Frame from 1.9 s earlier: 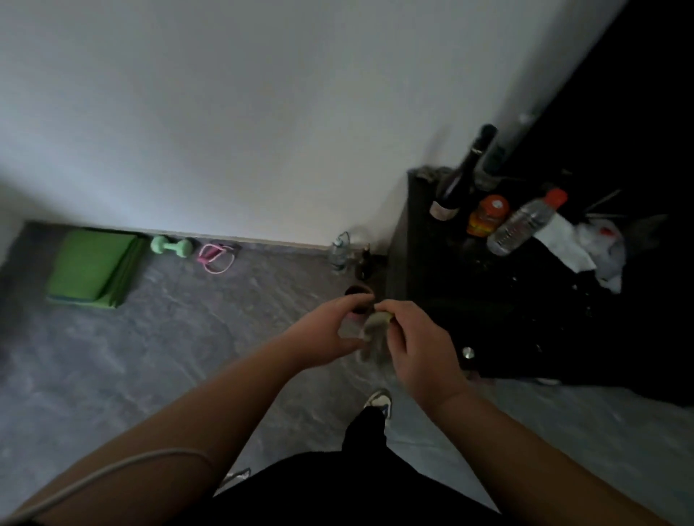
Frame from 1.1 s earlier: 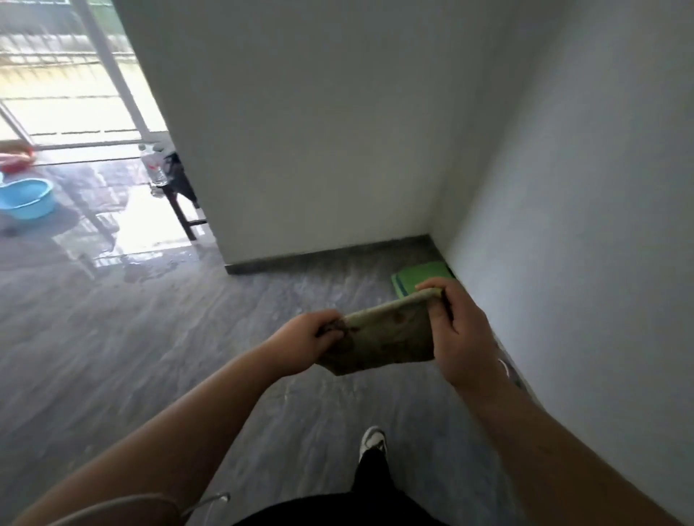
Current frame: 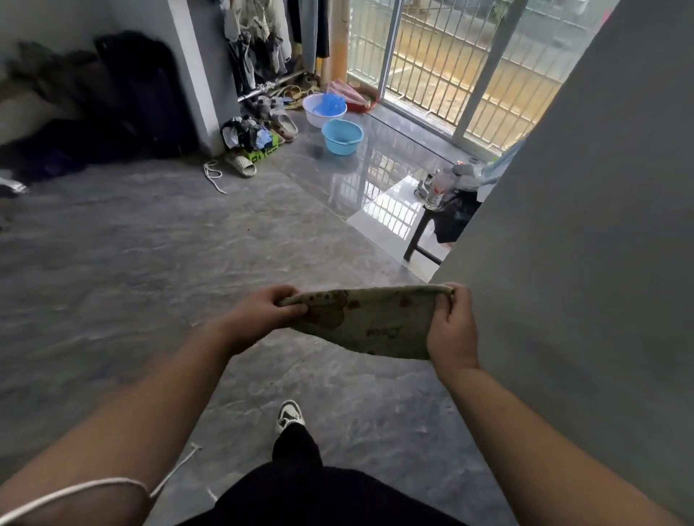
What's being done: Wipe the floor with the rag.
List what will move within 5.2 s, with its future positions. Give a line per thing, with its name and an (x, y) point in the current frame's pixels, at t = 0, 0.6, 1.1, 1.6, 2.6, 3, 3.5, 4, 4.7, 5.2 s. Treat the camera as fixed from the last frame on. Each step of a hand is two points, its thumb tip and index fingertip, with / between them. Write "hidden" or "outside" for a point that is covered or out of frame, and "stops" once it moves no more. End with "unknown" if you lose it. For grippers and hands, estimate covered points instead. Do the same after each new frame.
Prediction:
gray-green rag with yellow trim: (371, 320) (347, 217) (358, 206) (348, 258) (349, 277) (348, 279) (349, 278) (349, 275) (351, 281) (368, 257)
left hand: (307, 310)/(304, 310) (318, 199)/(317, 195) (335, 199)/(336, 194) (331, 252)/(332, 248) (343, 275)/(345, 271) (344, 283)/(349, 275) (341, 279)/(350, 272) (336, 266)/(347, 266) (347, 284)/(350, 275) (366, 258)/(370, 249)
right hand: (444, 291)/(436, 292) (380, 212)/(381, 209) (385, 205)/(383, 205) (369, 259)/(368, 259) (359, 285)/(359, 279) (349, 284)/(354, 278) (350, 285)/(355, 281) (352, 280)/(356, 272) (352, 286)/(359, 279) (369, 260)/(377, 254)

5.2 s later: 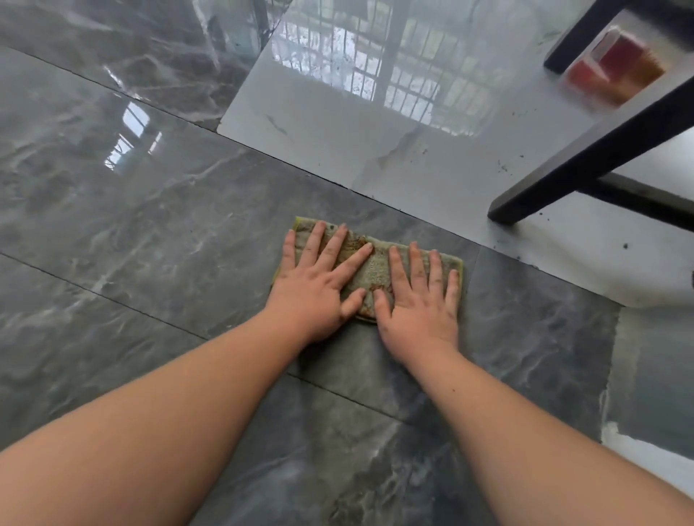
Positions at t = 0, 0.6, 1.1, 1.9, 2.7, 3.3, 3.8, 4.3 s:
gray-green rag with yellow trim: (369, 277) (374, 227) (302, 389) (270, 321) (260, 177) (182, 396) (155, 387) (138, 257)
left hand: (366, 286)/(367, 239) (369, 236)/(370, 194) (289, 415)/(284, 359) (259, 340)/(245, 287) (249, 192)/(240, 148) (168, 420)/(146, 366) (145, 412)/(110, 361) (133, 273)/(115, 221)
right hand: (379, 288)/(399, 245) (383, 236)/(402, 198) (312, 411)/(329, 354) (280, 339)/(291, 286) (263, 189)/(276, 149) (188, 420)/(197, 356) (165, 409)/(175, 343) (133, 277)/(152, 224)

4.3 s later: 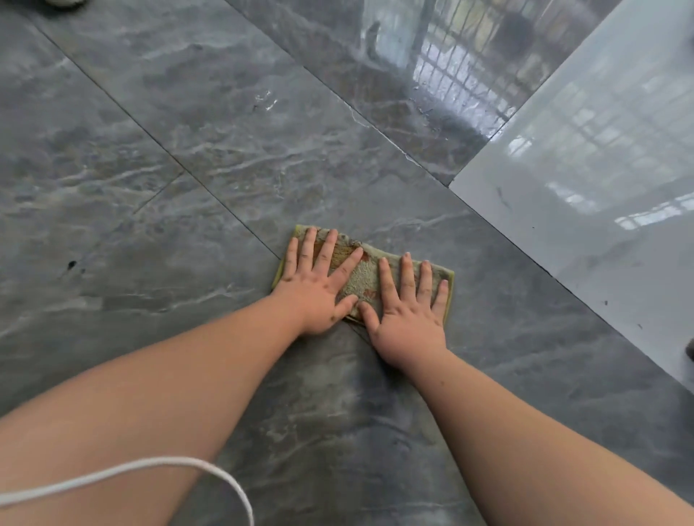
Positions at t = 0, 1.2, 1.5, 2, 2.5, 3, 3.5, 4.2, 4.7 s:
gray-green rag with yellow trim: (367, 282) (394, 133) (391, 140) (325, 232) (269, 295) (267, 187) (277, 93) (267, 153) (257, 231)
left hand: (356, 294)/(357, 245) (387, 143)/(395, 104) (381, 151)/(387, 112) (315, 246)/(321, 200) (252, 310)/(259, 262) (260, 199)/(254, 151) (271, 103)/(264, 62) (262, 166)/(253, 124) (246, 242)/(243, 199)
right hand: (363, 300)/(386, 258) (389, 148)/(412, 118) (388, 151)/(414, 121) (320, 252)/(350, 213) (265, 322)/(296, 280) (265, 204)/(286, 164) (275, 102)/(291, 67) (265, 162)/(282, 124) (266, 242)/(275, 204)

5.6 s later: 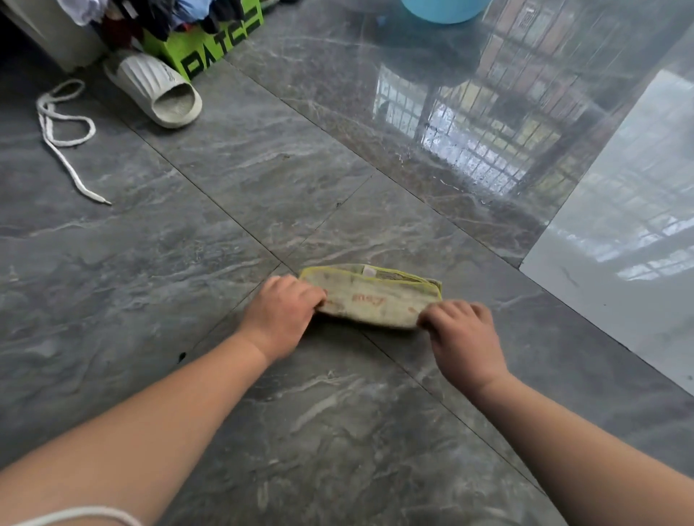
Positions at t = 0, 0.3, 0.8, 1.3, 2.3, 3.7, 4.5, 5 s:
gray-green rag with yellow trim: (371, 297) (369, 310) (437, 318) (518, 284) (523, 230) (509, 220) (392, 155) (373, 140)
left hand: (307, 313)/(318, 304) (336, 329)/(341, 297) (426, 335)/(428, 295) (505, 288)/(514, 258) (519, 243)/(524, 217) (520, 250)/(510, 212) (394, 178)/(384, 161) (374, 155)/(362, 139)
right hand: (432, 335)/(424, 327) (405, 349)/(395, 322) (448, 339)/(462, 303) (537, 288)/(580, 260) (525, 229)/(565, 217) (516, 221)/(549, 203) (399, 152)/(414, 131) (381, 150)/(378, 129)

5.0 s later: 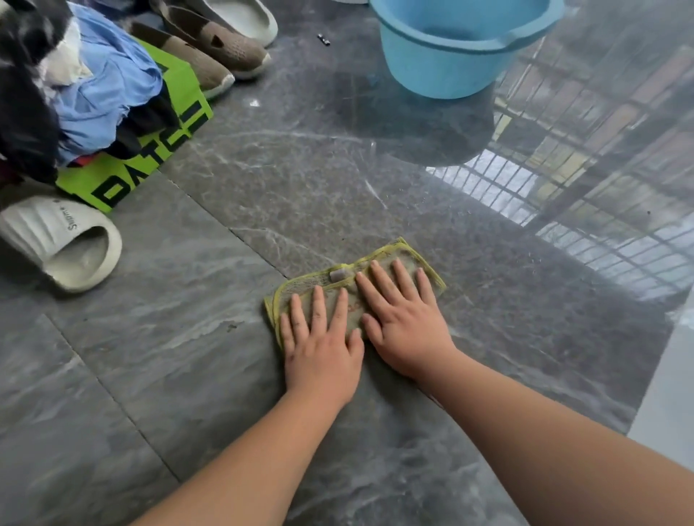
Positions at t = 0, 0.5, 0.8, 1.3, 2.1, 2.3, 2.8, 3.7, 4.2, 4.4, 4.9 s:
gray-green rag with yellow trim: (354, 297) (397, 257) (499, 249) (686, 331) (643, 490) (555, 444) (364, 378) (375, 293) (350, 346) (313, 401) outside
left hand: (355, 330)/(340, 291) (409, 278)/(385, 247) (507, 266)/(489, 232) outside/(686, 313) (603, 521)/(635, 478) (514, 473)/(539, 429) (340, 420)/(345, 371) (372, 309)/(375, 273) (338, 370)/(347, 327) (301, 422)/(311, 375) outside/(187, 516)
right hand: (366, 315)/(362, 275) (419, 260)/(407, 227) (523, 250)/(517, 216) outside (630, 515)/outside (535, 472)/(594, 452) (362, 427)/(375, 376) (383, 300)/(397, 262) (361, 383)/(383, 336) (321, 442)/(349, 387) outside

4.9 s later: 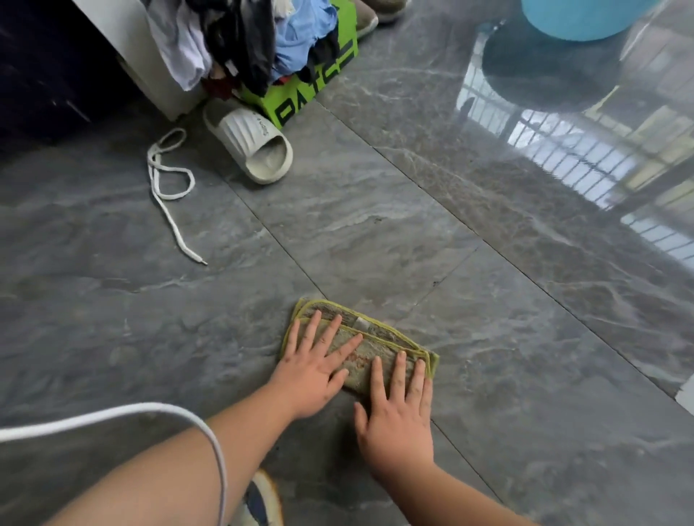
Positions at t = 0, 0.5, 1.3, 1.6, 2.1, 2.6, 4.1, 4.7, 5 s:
gray-green rag with yellow trim: (361, 350) (308, 283) (281, 229) (329, 265) (529, 318) (598, 385) (514, 444) (414, 380) (461, 460)
left hand: (346, 366)/(357, 328) (308, 298)/(299, 267) (282, 241)/(275, 215) (342, 280)/(328, 251) (536, 342)/(535, 299) (595, 404)/(614, 367) (490, 454)/(526, 432) (392, 415)/(411, 375) (439, 505)/(465, 464)
right hand: (357, 411)/(380, 372) (321, 297)/(321, 263) (298, 236)/(294, 209) (357, 266)/(346, 237) (571, 347)/(566, 308) (627, 427)/(650, 396) (498, 460)/(557, 468) (398, 433)/(431, 395) outside/(481, 491)

